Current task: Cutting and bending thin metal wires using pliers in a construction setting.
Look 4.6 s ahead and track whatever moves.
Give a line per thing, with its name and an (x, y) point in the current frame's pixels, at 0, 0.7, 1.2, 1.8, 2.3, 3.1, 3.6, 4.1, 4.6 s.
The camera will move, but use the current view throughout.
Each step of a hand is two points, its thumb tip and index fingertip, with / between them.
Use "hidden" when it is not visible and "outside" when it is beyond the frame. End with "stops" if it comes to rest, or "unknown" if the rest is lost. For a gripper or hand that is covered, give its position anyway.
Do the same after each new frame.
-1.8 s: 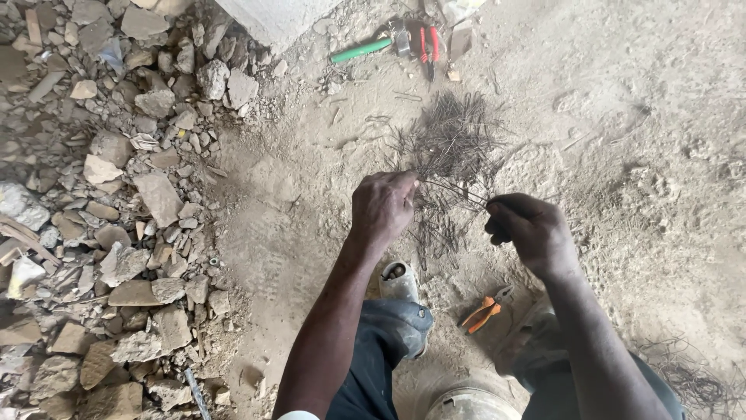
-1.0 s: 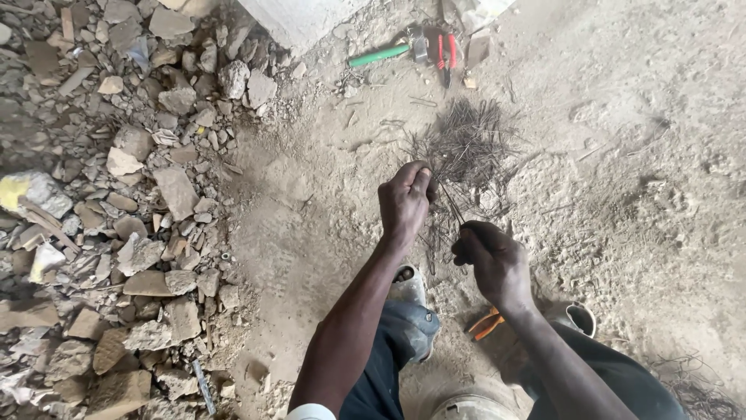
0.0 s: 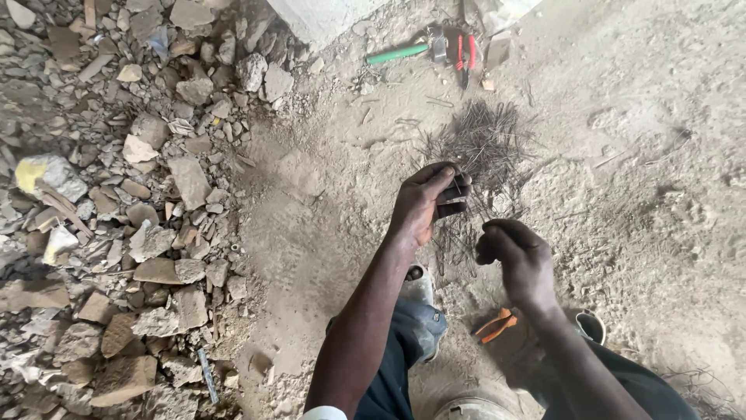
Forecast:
orange-handled pliers: (500, 322) (500, 322) (500, 322) (500, 322) (500, 322) (500, 322) (522, 330) (537, 244) (512, 224)
thin U-bent metal wire: (472, 202) (481, 203) (486, 201) (493, 195) (514, 193) (636, 198) (658, 178) (630, 160) (567, 190)
left hand: (452, 168)/(456, 167) (466, 167)/(472, 182) (465, 169)/(471, 178) (470, 167)/(478, 175) (463, 161)/(492, 171) (508, 328)/(516, 312) (529, 327)/(518, 318) (541, 271)/(539, 243) (506, 274)/(504, 243)
right hand: (490, 230)/(483, 226) (502, 224)/(494, 223) (508, 217)/(503, 217) (549, 211)/(511, 197) (563, 217)/(537, 197) (693, 261)/(651, 228) (693, 256)/(658, 218) (646, 212)/(635, 194) (591, 195)/(578, 187)

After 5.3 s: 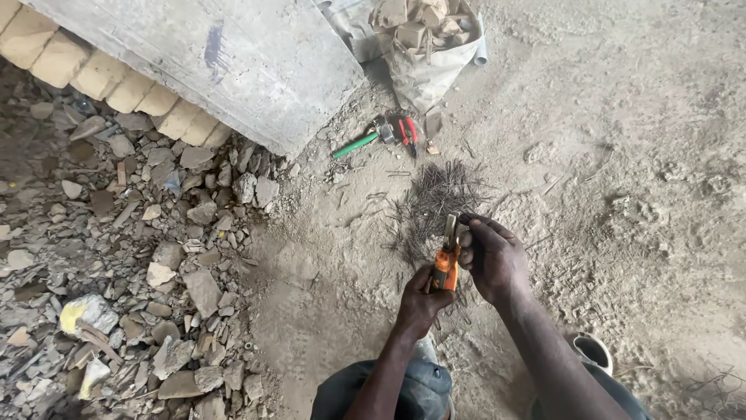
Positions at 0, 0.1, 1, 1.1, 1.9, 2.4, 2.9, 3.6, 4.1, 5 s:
orange-handled pliers: (446, 257) (445, 256) (445, 257) (446, 258) (447, 254) (446, 253) (440, 248) (425, 244) (406, 230) (432, 233)
left hand: (455, 296)/(447, 275) (453, 295)/(446, 273) (457, 289)/(451, 265) (460, 291)/(453, 267) (461, 286)/(453, 260) (459, 287)/(450, 260) (450, 280)/(440, 257) (429, 274)/(425, 260) (406, 265)/(404, 255) (433, 253)/(437, 243)
right hand: (474, 222)/(469, 219) (472, 222)/(468, 220) (466, 229)/(460, 222) (466, 230)/(460, 223) (465, 236)/(460, 227) (467, 231)/(461, 225) (466, 231)/(455, 237) (453, 229)/(446, 234) (445, 224)/(438, 226) (576, 173)/(545, 169)

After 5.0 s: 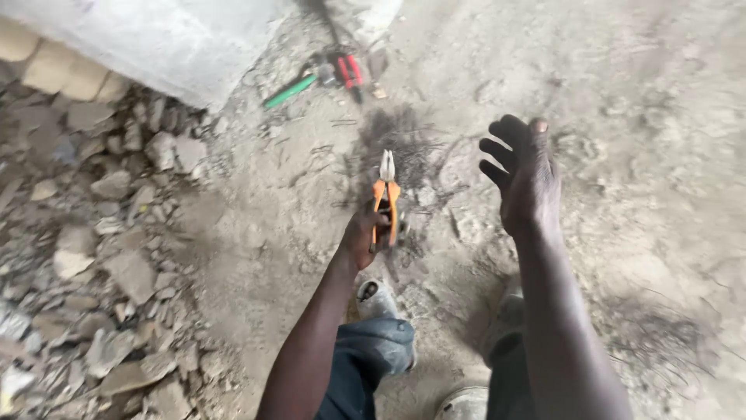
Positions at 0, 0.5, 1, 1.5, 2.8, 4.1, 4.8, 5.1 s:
orange-handled pliers: (386, 196) (450, 295) (452, 303) (449, 297) (473, 301) stops
long thin metal wire: hidden hidden hidden (654, 372) (646, 358) (575, 326) (612, 279) (610, 272)
left hand: (388, 217)/(391, 205) (452, 312)/(445, 302) (447, 312)/(439, 308) (444, 303)/(437, 301) (486, 257)/(485, 254) (509, 283)/(530, 289) (521, 264)/(523, 259) (515, 275)/(515, 272)
right hand: (544, 123)/(507, 118) (627, 378)/(636, 380) (671, 337)/(694, 339) (609, 376)/(622, 355) (658, 387)/(662, 384) (603, 348)/(595, 341) (662, 306)/(666, 289) (664, 274)/(642, 260)

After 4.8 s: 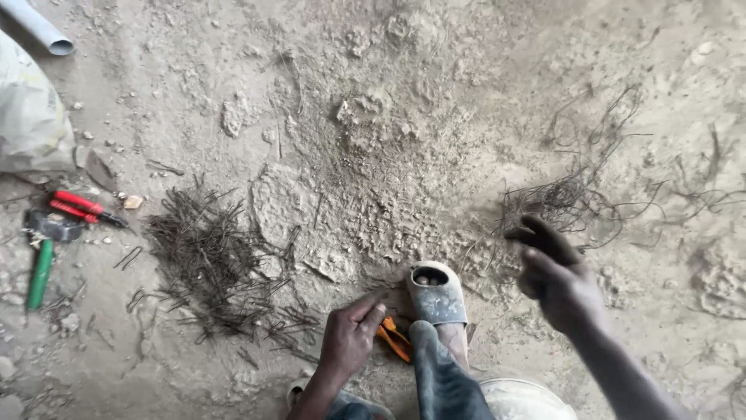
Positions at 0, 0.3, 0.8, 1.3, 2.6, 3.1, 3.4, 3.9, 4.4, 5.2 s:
long thin metal wire: (472, 251) (460, 254) (453, 297) (393, 324) (211, 409) outside outside outside outside (180, 354)
left hand: (383, 307)/(386, 289) (385, 324)/(387, 312) (368, 379)/(371, 352) outside outside outside outside outside outside outside
right hand: (529, 253)/(524, 218) (501, 232)/(476, 224) (511, 230)/(488, 249) (414, 346)/(379, 287) (184, 312)/(192, 307) (130, 415)/(108, 392) outside outside (147, 378)/(138, 383) (166, 377)/(180, 376)

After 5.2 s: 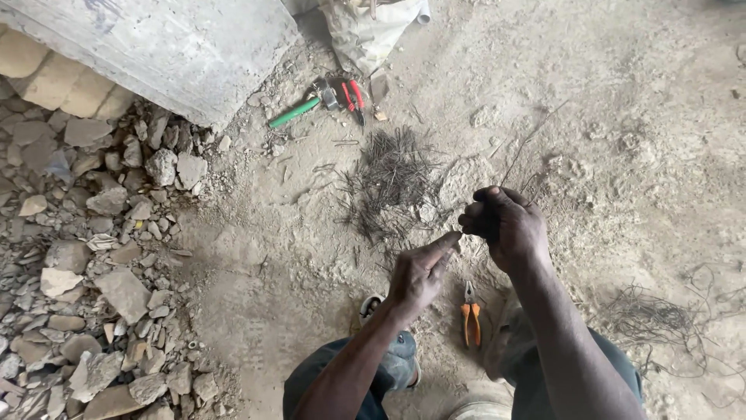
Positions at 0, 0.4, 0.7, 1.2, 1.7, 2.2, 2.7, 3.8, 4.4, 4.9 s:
long thin metal wire: (504, 181) (492, 215) (526, 207) (506, 207) (520, 184) (539, 154) hidden (541, 219) (564, 241) hidden
left hand: (442, 257)/(457, 240) (449, 260)/(462, 248) (464, 262)/(476, 253) (493, 251)/(499, 256) (454, 235)/(454, 217) (462, 286)/(464, 264) (453, 295)/(460, 269) (433, 296)/(440, 275) (468, 321)/(481, 308) (445, 289)/(453, 278)
right hand: (486, 186)/(477, 193) (521, 165)/(511, 168) (578, 156)/(566, 158) (582, 164)/(570, 156) (554, 156)/(502, 148) (550, 151)/(518, 145) (566, 146)/(550, 127) (625, 148)/(611, 126) (690, 141)/(654, 119) (703, 154)/(696, 121)

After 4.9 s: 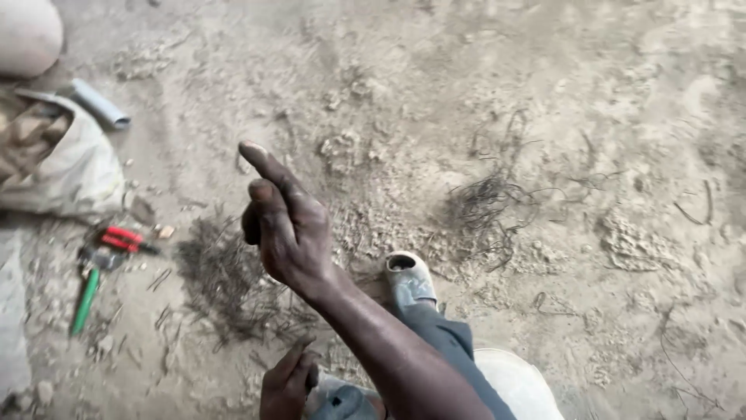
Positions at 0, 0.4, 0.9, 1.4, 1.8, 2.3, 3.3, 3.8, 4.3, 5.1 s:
curled thin metal wire: hidden hidden hidden (522, 213) (501, 204) (470, 190) (246, 362) (196, 370) (209, 379) (206, 319)
left hand: (309, 356)/(311, 337) (324, 296)/(324, 286) (347, 269)/(338, 258) (331, 313)/(329, 307) (330, 305)/(323, 303) (367, 279)/(365, 262) (227, 378)/(231, 407) (194, 368)/(198, 363) (178, 393)/(190, 378) (155, 386)/(161, 371)
right hand: (262, 184)/(249, 147) (381, 166)/(384, 143) (499, 206)/(513, 185) (545, 207)/(541, 206) (555, 210)/(551, 209) (519, 209)/(515, 208) (224, 319)/(223, 307) (213, 403)/(189, 364) (203, 359)/(197, 353) (215, 271)/(242, 245)

